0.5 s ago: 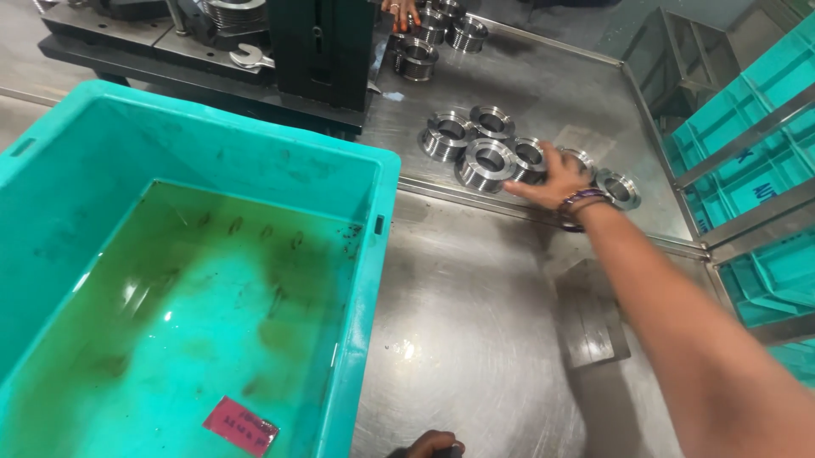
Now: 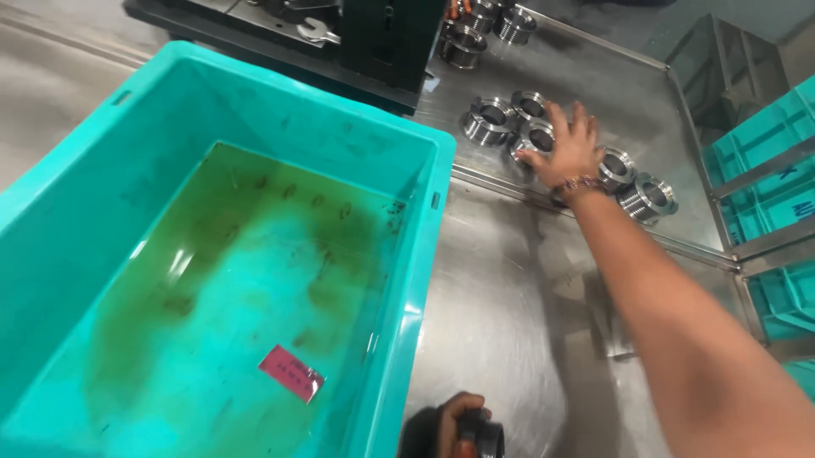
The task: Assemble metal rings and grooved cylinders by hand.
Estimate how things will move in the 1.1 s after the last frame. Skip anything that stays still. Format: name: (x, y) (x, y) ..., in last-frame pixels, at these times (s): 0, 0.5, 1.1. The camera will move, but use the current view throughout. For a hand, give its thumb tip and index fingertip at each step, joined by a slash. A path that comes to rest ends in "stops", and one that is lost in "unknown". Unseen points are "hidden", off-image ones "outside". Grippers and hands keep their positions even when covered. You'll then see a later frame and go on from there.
black grooved cylinder: (480, 436) (503, 436) (591, 331)
shiny flanged metal ring: (535, 142) (577, 152) (577, 152)
left hand: (467, 438)/(475, 403) (533, 440)/(477, 379) (607, 346)/(568, 298)
right hand: (520, 159)/(551, 106) outside outside

